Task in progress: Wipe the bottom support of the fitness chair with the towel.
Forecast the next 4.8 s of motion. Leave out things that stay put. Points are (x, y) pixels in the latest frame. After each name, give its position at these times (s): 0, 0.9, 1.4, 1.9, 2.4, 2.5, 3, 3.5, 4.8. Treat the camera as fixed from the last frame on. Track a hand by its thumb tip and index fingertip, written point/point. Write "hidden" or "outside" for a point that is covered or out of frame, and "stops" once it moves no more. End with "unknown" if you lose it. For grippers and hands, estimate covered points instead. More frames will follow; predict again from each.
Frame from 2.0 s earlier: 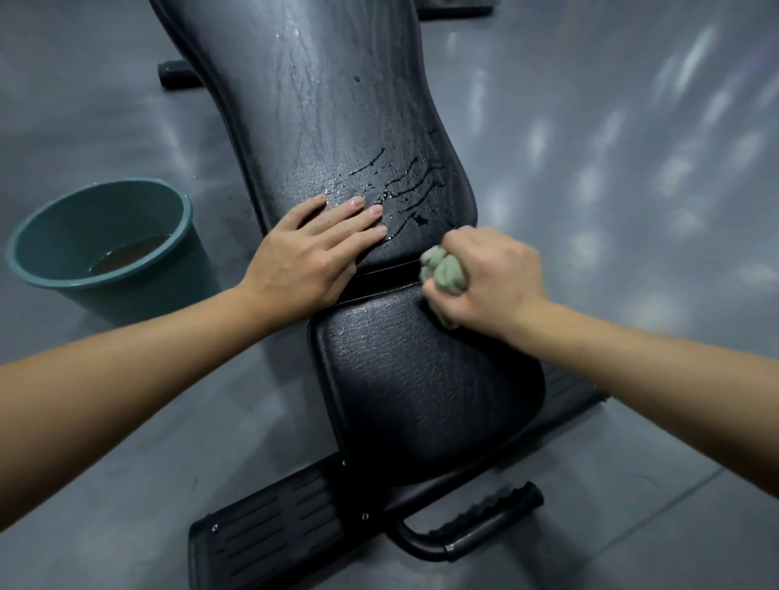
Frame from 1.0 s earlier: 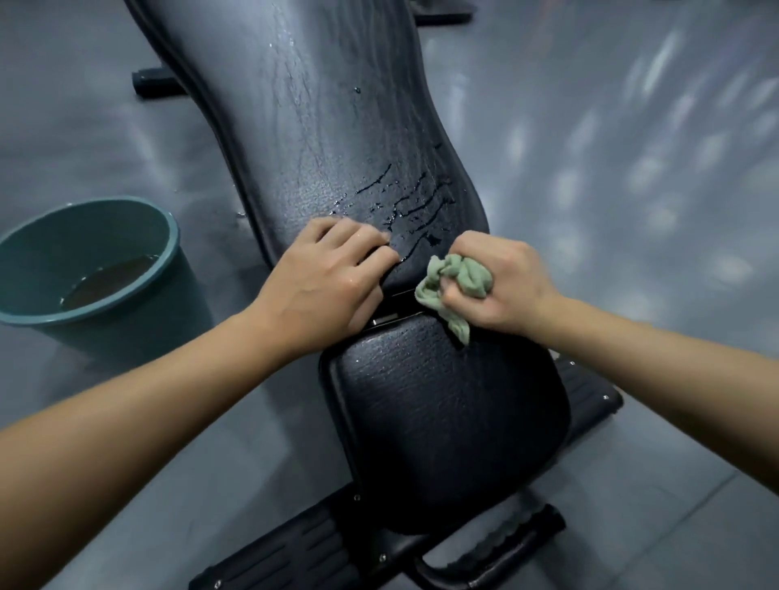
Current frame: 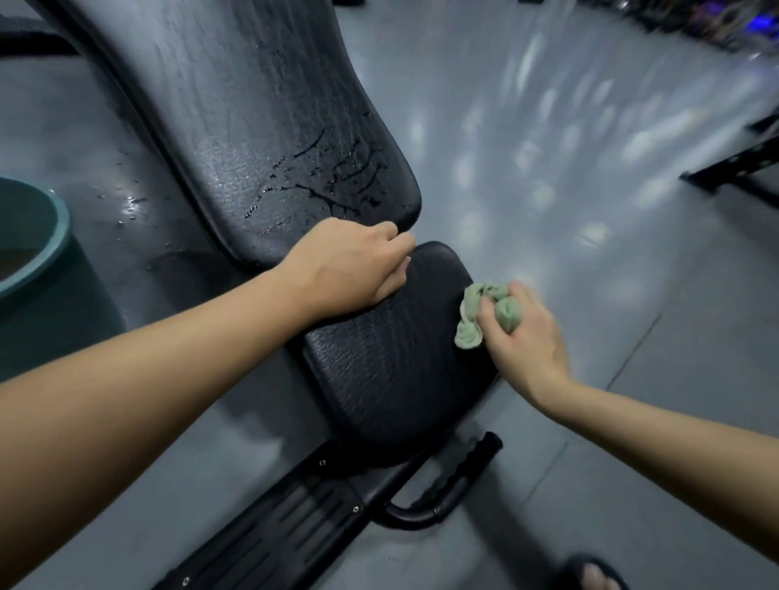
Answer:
light green towel: (486, 313) (483, 329) (460, 238) (490, 321) (463, 273) (477, 313) (441, 250) (474, 319) (410, 266)
left hand: (404, 259)/(381, 259) (421, 240)/(399, 246) (414, 247)/(393, 251) (412, 247)/(393, 250) (418, 248)/(395, 251) (417, 251)/(393, 254) (393, 266)/(361, 280) (369, 258)/(335, 290) (349, 267)/(334, 263)
right hand: (484, 302)/(499, 320) (469, 348)/(483, 308) (437, 237)/(452, 243) (472, 325)/(486, 316) (453, 284)/(466, 274) (470, 325)/(474, 306) (438, 273)/(437, 237) (476, 338)/(467, 310) (406, 278)/(402, 249)

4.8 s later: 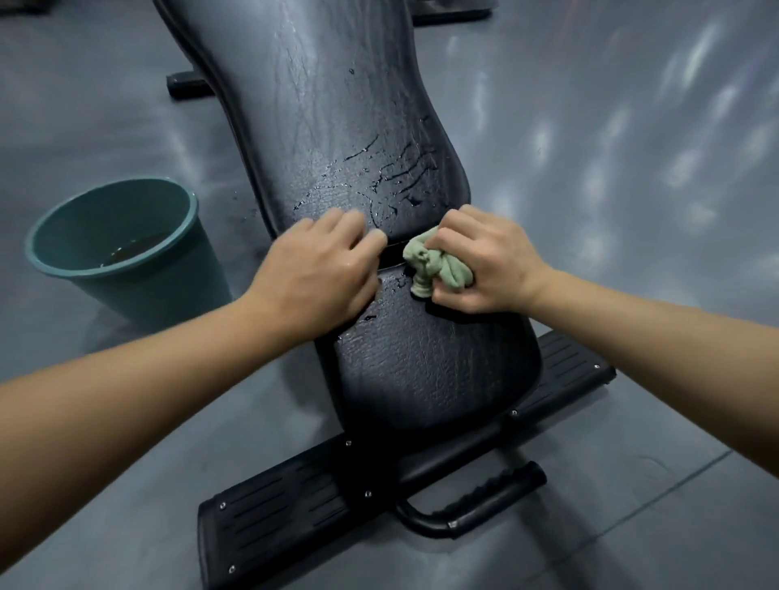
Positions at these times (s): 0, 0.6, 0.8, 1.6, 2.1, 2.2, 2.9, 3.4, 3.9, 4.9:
light green towel: (436, 264) (429, 264) (437, 267) (434, 257) (469, 370) (451, 344) (443, 392) (387, 270) (423, 373) (384, 287)
left hand: (370, 258)/(358, 253) (374, 228)/(367, 180) (374, 232)/(385, 181) (375, 230)/(381, 181) (373, 223)/(379, 181) (371, 223)/(378, 183) (368, 218)/(378, 185) (364, 216)/(374, 187) (358, 217)/(372, 189) (357, 215)/(370, 190)
right hand: (427, 275)/(432, 247) (408, 268)/(420, 248) (419, 269)/(428, 255) (421, 266)/(427, 242) (457, 409)/(476, 384) (440, 377)/(454, 351) (428, 435)/(452, 412) (367, 274)/(390, 258) (402, 395)/(421, 380) (365, 285)/(375, 270)

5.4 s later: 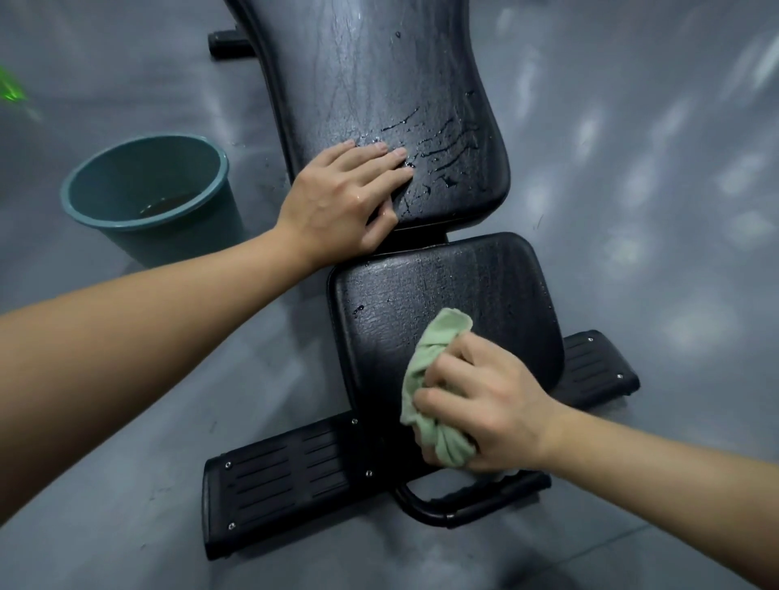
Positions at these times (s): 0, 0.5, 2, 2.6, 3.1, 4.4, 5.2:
light green towel: (432, 389) (382, 284) (372, 286) (348, 328) (334, 350) (283, 338) (321, 292)
left hand: (390, 193)/(406, 165) (383, 194)/(404, 165) (396, 189)/(396, 164) (354, 228)/(375, 177) (344, 216)/(372, 177) (360, 213)/(377, 171) (356, 199)/(377, 169)
right hand: (412, 409)/(424, 392) (368, 281)/(385, 266) (359, 286)/(378, 267) (338, 346)/(347, 328) (325, 361)/(326, 350) (292, 357)/(292, 319) (311, 295)/(328, 276)

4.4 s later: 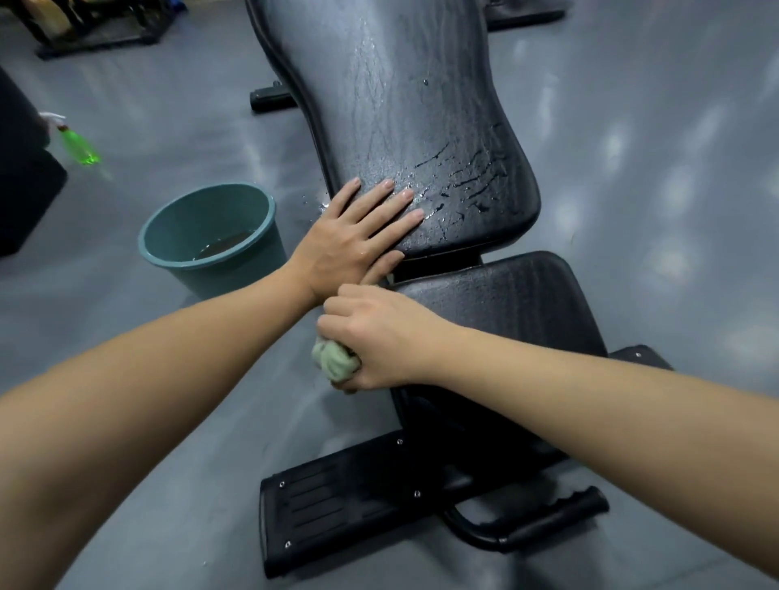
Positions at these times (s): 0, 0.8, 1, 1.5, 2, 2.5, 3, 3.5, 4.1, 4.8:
light green towel: (335, 359) (368, 315) (438, 312) (496, 301) (492, 306) (491, 310) (499, 321) (426, 339) (521, 283) (529, 293)
left hand: (399, 241)/(414, 202) (395, 228)/(413, 200) (396, 235)/(413, 199) (399, 236)/(412, 200) (405, 234)/(413, 202) (407, 231)/(409, 204) (408, 231)/(411, 203) (406, 229)/(411, 204) (418, 233)/(408, 206) (415, 230)/(406, 203)
right hand: (343, 376)/(343, 340) (359, 318)/(374, 300) (421, 332)/(435, 304) (475, 310)/(497, 287) (471, 327)/(485, 294) (475, 324)/(499, 296) (479, 336)/(501, 312) (416, 354)/(436, 328) (502, 298)/(534, 277) (509, 298)/(537, 287)

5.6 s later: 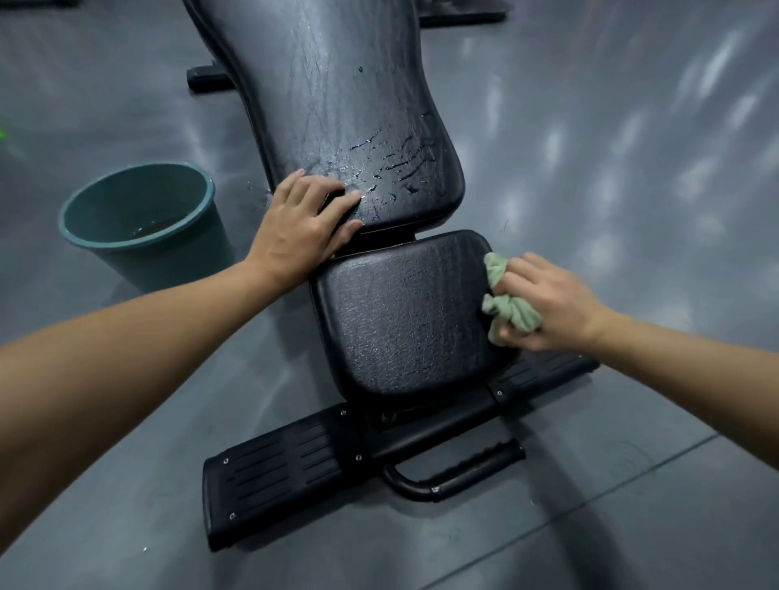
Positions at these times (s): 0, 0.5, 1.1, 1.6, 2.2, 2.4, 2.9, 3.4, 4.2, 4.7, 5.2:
light green towel: (508, 305) (383, 367) (493, 349) (420, 299) (361, 262) (333, 258) (392, 259) (331, 271) (338, 266) (420, 251) (312, 267)
left hand: (352, 212)/(345, 186) (350, 208)/(344, 186) (352, 210)/(344, 186) (353, 209)/(346, 190) (331, 193)/(348, 166) (323, 185)/(345, 164) (325, 190)/(345, 166) (344, 188)/(348, 174) (351, 180)/(346, 171) (347, 177)/(349, 171) (343, 179)/(347, 171)
right hand: (493, 314)/(506, 294) (371, 366)/(389, 357) (480, 365)/(489, 346) (405, 302)/(431, 281) (348, 273)/(357, 249) (327, 261)/(351, 259) (378, 271)/(384, 247) (327, 277)/(346, 268) (327, 273)/(349, 267) (406, 259)/(410, 244) (305, 274)/(333, 268)

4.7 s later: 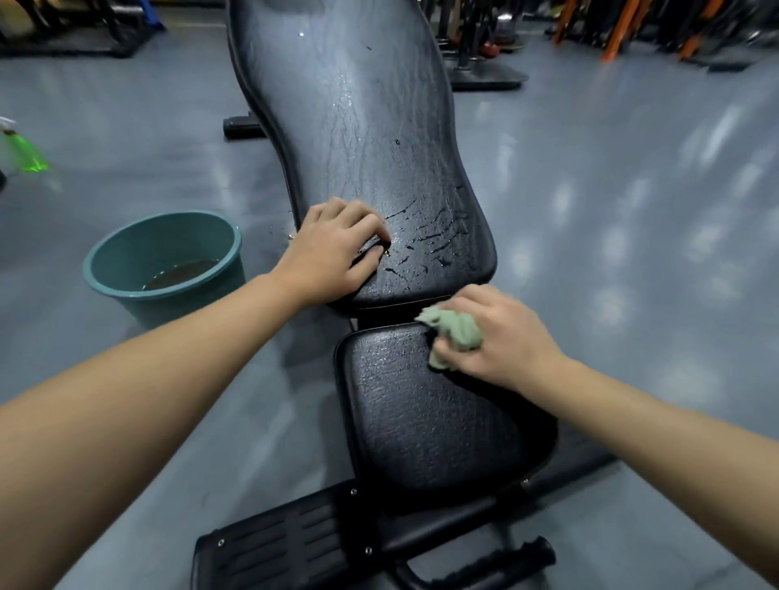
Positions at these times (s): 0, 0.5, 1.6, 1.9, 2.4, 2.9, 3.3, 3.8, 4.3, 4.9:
light green towel: (452, 328) (338, 339) (346, 335) (420, 332) (468, 292) (306, 372) (431, 340) (384, 331) (453, 327) (476, 317)
left hand: (380, 247)/(382, 240) (376, 248)/(380, 240) (376, 244)/(378, 236) (379, 247)/(378, 236) (379, 248)/(378, 239) (377, 245)/(379, 238) (379, 247)/(380, 237) (379, 247)/(382, 237) (377, 250)/(381, 236) (473, 242)/(482, 230)
right hand: (437, 337)/(440, 318) (331, 347)/(359, 340) (336, 344)/(358, 333) (404, 344)/(425, 326) (455, 294)/(480, 298) (313, 374)/(329, 360) (416, 353)/(426, 323) (369, 341)/(393, 340) (435, 340)/(438, 316) (461, 326)/(471, 322)

